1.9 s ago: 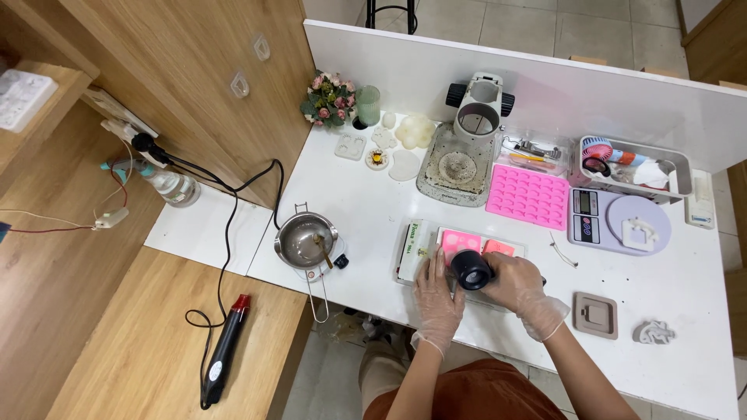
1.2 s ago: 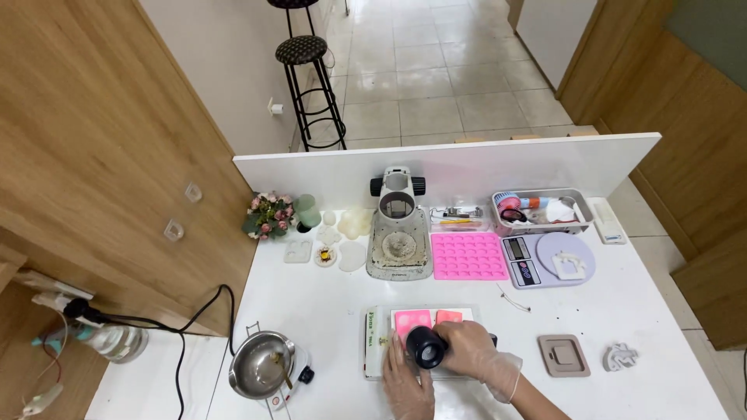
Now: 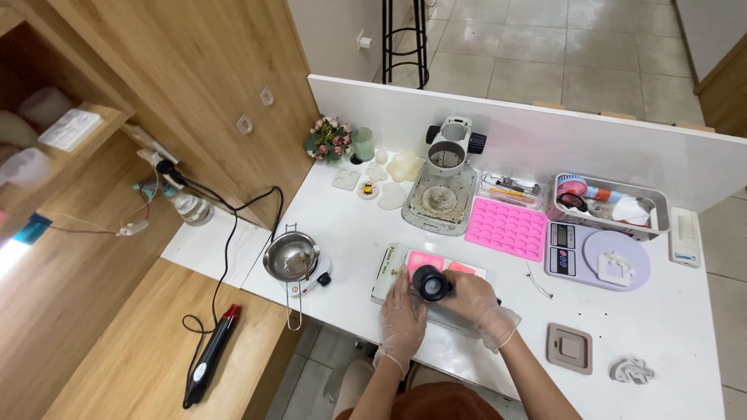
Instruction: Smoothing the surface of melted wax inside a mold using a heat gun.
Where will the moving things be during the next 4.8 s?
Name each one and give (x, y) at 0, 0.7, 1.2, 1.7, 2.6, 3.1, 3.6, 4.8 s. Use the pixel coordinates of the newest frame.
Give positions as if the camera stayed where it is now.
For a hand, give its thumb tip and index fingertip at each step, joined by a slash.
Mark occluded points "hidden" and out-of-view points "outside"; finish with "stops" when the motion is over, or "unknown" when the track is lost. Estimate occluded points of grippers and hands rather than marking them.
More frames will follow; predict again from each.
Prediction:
black handheld blower with round head: (435, 283) (446, 275) (440, 280) (441, 280) (437, 283) (433, 285) (436, 284) (457, 279)
right hand: (432, 297)/(442, 280) (434, 297)/(447, 280) (430, 300)/(445, 282) (429, 302)/(445, 285) (425, 299)/(439, 283) (424, 299)/(441, 287) (427, 295)/(442, 287) (440, 296)/(454, 300)

